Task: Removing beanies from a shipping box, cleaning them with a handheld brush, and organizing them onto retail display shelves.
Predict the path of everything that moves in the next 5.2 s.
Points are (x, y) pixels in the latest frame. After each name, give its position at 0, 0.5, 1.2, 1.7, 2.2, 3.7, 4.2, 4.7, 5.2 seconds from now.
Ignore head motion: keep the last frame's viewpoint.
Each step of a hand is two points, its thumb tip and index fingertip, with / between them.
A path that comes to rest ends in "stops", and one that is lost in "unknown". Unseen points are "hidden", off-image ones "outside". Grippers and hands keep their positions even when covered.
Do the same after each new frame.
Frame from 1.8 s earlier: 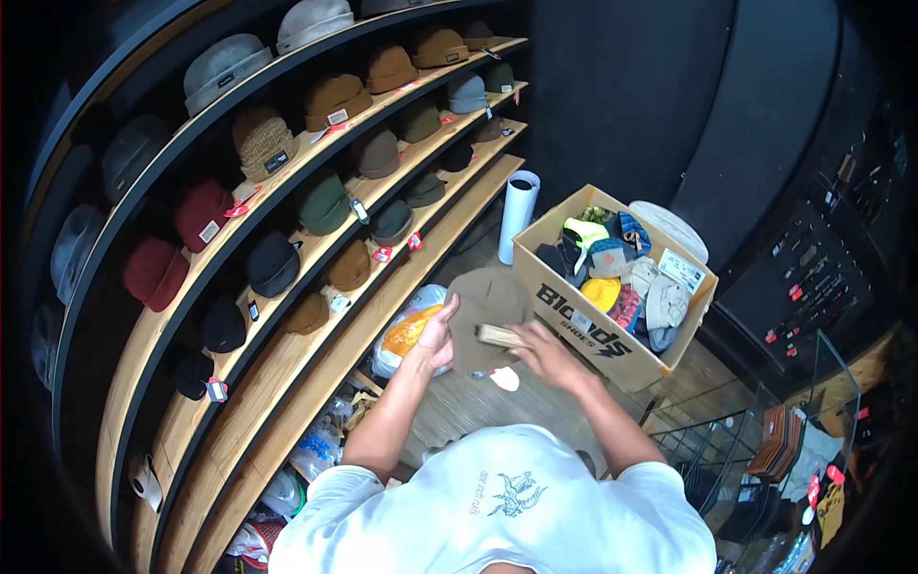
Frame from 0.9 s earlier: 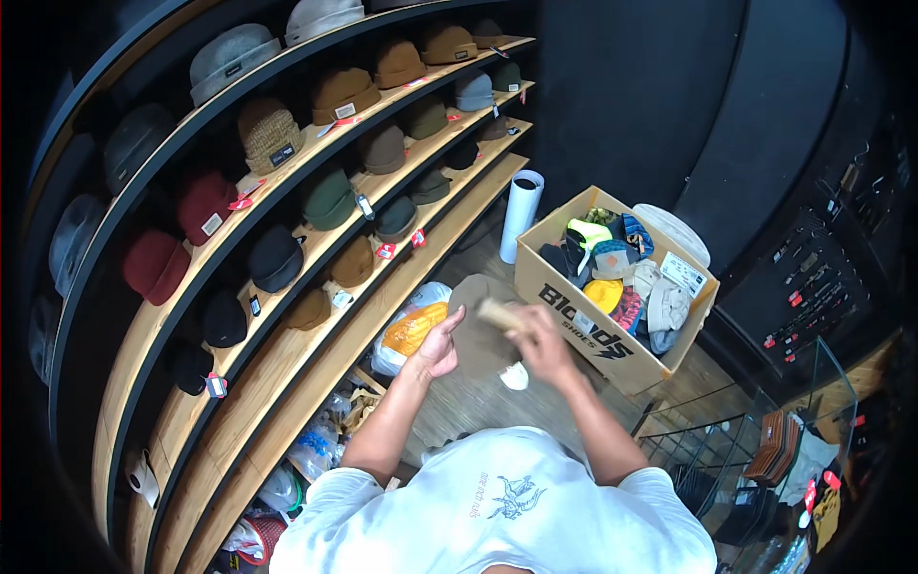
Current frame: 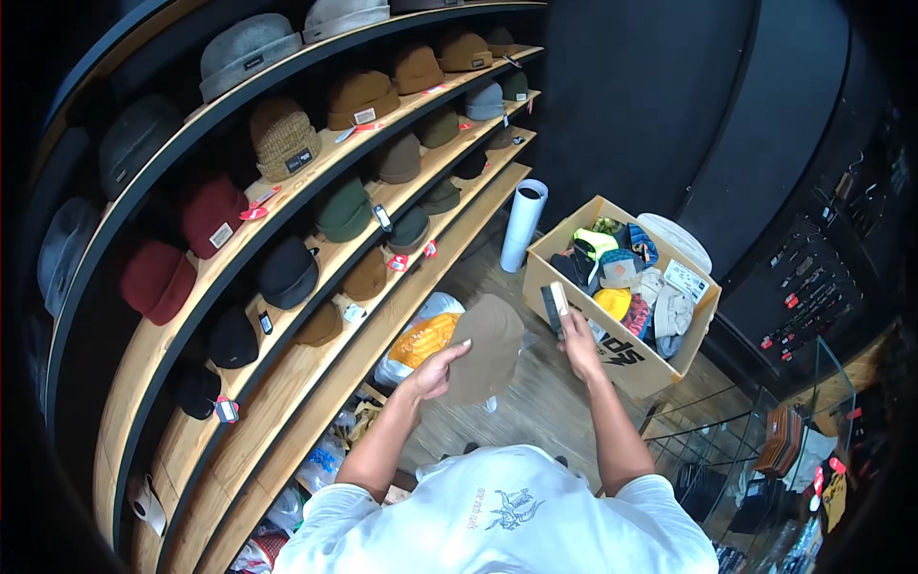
brown knit beanie: (486, 347) (508, 341) (532, 363) (546, 373) (548, 375) (651, 392) (714, 417) (703, 412) (622, 394)
wooden handheld brush: (555, 309) (554, 312) (549, 320) (554, 403) (576, 408) (741, 414) (801, 497) (793, 509) (793, 509)
left hand: (466, 339)/(488, 340) (476, 323)/(478, 311) (513, 337)/(534, 340) (517, 353)/(543, 357) (519, 355)/(549, 356) (646, 362)/(652, 369) (711, 382)/(715, 390) (689, 374)/(701, 381) (593, 369)/(595, 368)
right hand: (556, 316)/(555, 313) (530, 330)/(540, 319) (555, 352)/(562, 329) (574, 415)/(569, 385) (585, 425)/(582, 395) (731, 430)/(751, 417) (796, 499)/(810, 504) (778, 481)/(801, 474) (665, 405)/(674, 387)

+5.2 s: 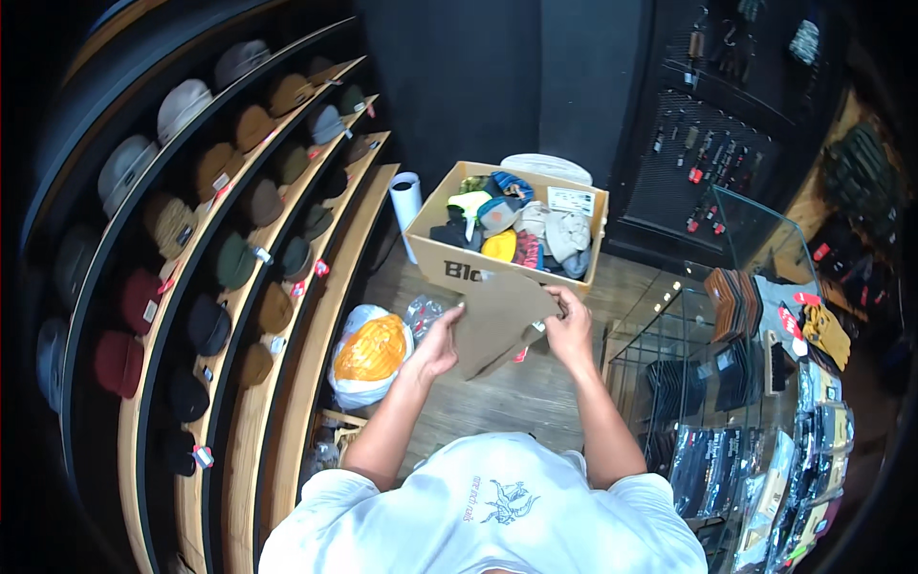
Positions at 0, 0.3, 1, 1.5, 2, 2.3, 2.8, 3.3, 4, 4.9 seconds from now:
brown knit beanie: (499, 319) (468, 348) (402, 363) (393, 332) (422, 306) (423, 305) (425, 303) (418, 318) (388, 345) (445, 365)
left hand: (460, 306)/(474, 306) (456, 355)/(447, 336) (385, 381)/(379, 359) (374, 329)/(371, 318) (401, 313)/(396, 313) (394, 305)/(399, 304) (381, 307)/(398, 306) (394, 318)/(388, 305) (357, 360)/(352, 347) (406, 383)/(406, 363)
right hand: (544, 312)/(545, 292) (467, 318)/(470, 308) (413, 330)/(418, 317) (418, 312)/(422, 305) (455, 280)/(458, 271) (450, 281)/(450, 277) (463, 276)/(452, 283) (422, 280)/(414, 288) (424, 339)/(424, 318) (491, 347)/(493, 307)

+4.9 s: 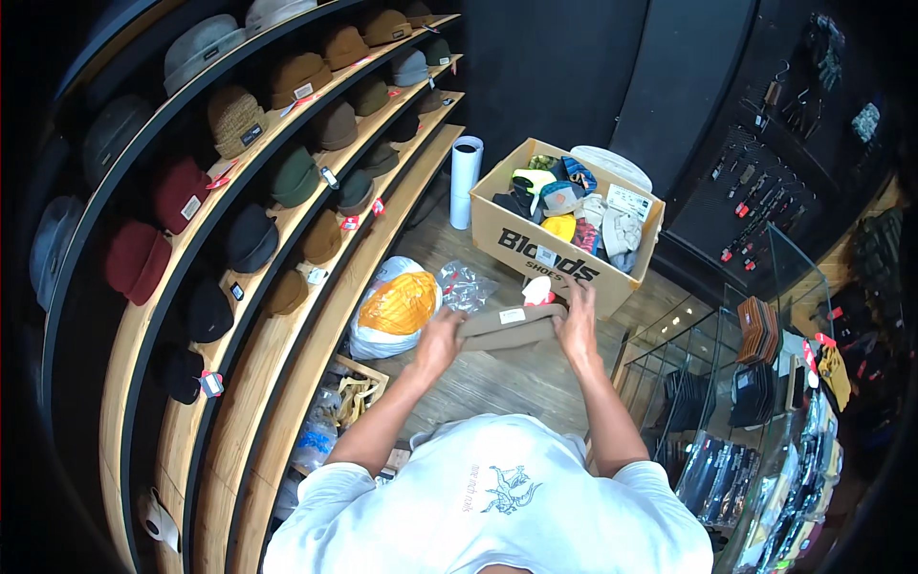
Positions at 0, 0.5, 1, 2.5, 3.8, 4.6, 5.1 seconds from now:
brown knit beanie: (509, 326) (536, 333) (534, 311) (481, 275) (479, 283) (424, 316) (489, 317)
left hand: (464, 337)/(469, 317) (489, 333)/(497, 316) (495, 313)/(494, 293) (457, 286)/(464, 273) (456, 301)/(456, 279) (399, 299)/(408, 288) (460, 320)/(453, 285)
right hand: (556, 317)/(570, 278) (575, 330)/(580, 310) (576, 313)/(569, 295) (522, 264)/(522, 260) (466, 252)/(473, 247) (428, 297)/(424, 290) (500, 297)/(495, 294)

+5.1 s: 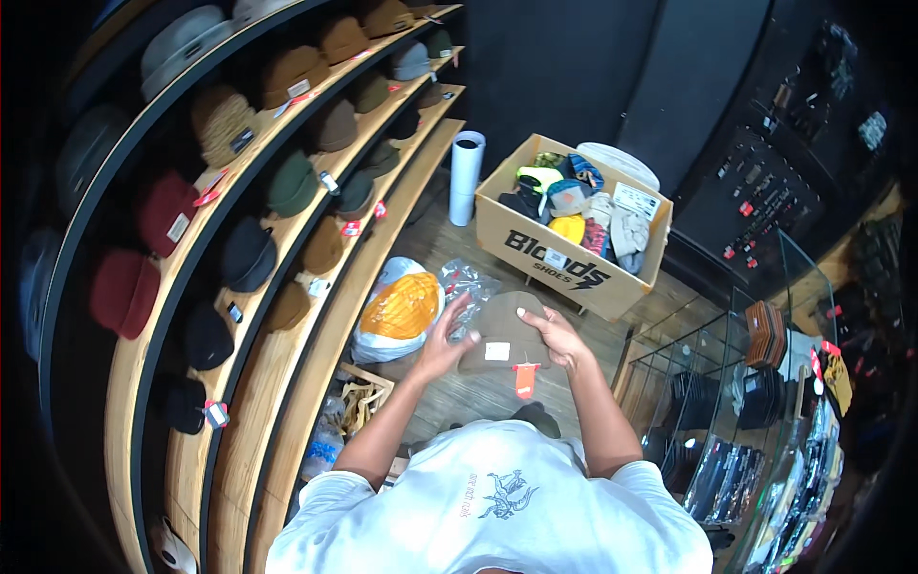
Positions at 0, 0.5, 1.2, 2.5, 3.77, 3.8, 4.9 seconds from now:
brown knit beanie: (506, 333) (558, 301) (451, 337) (383, 446) (366, 399) (366, 400) (422, 393)
crumpled clear plastic stuffing: hidden hidden hidden (337, 436) (328, 403) (329, 404) (380, 402)
left hand: (478, 339)/(468, 300) (534, 322)/(539, 299) (426, 374)/(431, 375) (363, 442)/(364, 436) (323, 416)/(322, 412) (321, 416)/(319, 412) (365, 400)/(354, 386)
right hand: (519, 313)/(511, 308) (561, 283)/(549, 287) (457, 329)/(451, 314) (405, 425)/(405, 430) (371, 389)/(372, 385) (371, 389)/(372, 385) (434, 381)/(437, 377)

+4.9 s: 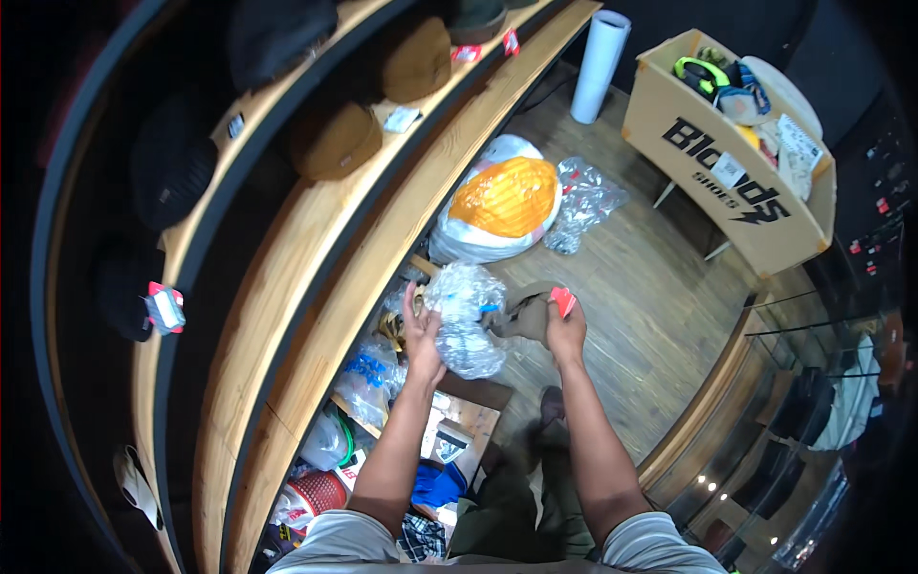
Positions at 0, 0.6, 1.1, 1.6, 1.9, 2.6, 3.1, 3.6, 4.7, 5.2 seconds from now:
brown knit beanie: (528, 314) (730, 242) (846, 211) (871, 182) (871, 157) (868, 135) (861, 132) (825, 59) (866, 110) (852, 89)
crumpled clear plastic stuffing: (465, 319) (601, 355) (806, 411) (879, 323) (897, 273) (886, 295) (889, 243) (865, 134) hidden hidden
left hand: (441, 312)/(427, 287) (574, 311)/(582, 275) (816, 348)/(814, 252) (868, 280)/(867, 220) (878, 236)/(873, 207) (868, 151)/(863, 153) (855, 130)/(848, 149) (821, 63)/(824, 84) unknown
right hand: (551, 299)/(554, 293) (771, 224)/(768, 182) (857, 299)/(877, 236) (893, 283)/(897, 241) (888, 284)/(885, 235) (872, 298)/(876, 245) (872, 269)/(884, 212) (843, 152)/(850, 126) (879, 140)/(857, 112) (877, 125)/(854, 96)

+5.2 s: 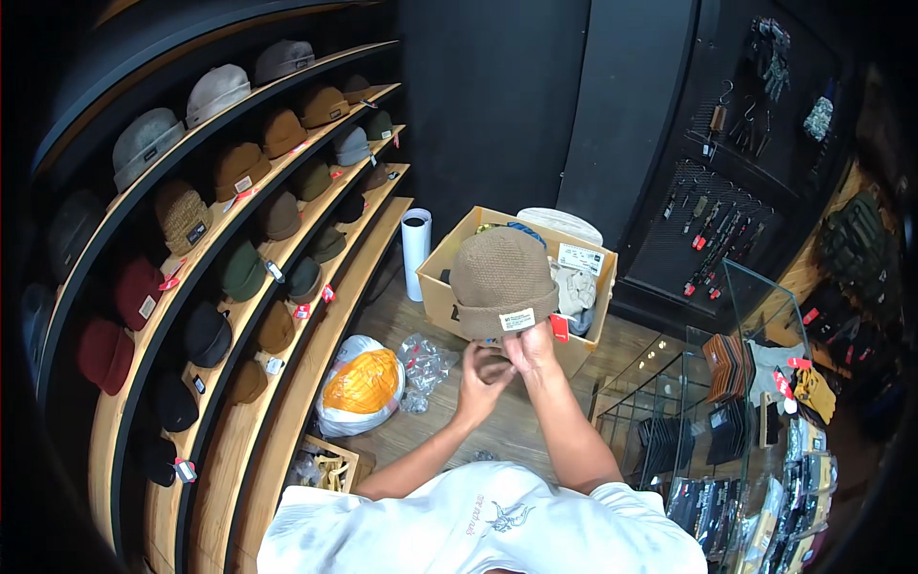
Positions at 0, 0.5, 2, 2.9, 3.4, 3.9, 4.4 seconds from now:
brown knit beanie: (503, 283) (495, 276) (445, 300) (435, 284) (450, 284) (409, 335) (337, 396)
left hand: (506, 364)/(488, 344) (461, 311)/(467, 298) (436, 287)/(443, 264) (454, 278)/(437, 251) (444, 276)/(416, 251) (410, 346)/(397, 317) (334, 407)/(324, 376)
right hand: (529, 294)/(515, 280) (516, 308)/(517, 294) (454, 315)/(461, 302) (500, 293)/(502, 271) (468, 289)/(457, 267) (423, 333)/(415, 315) (347, 399)/(345, 376)

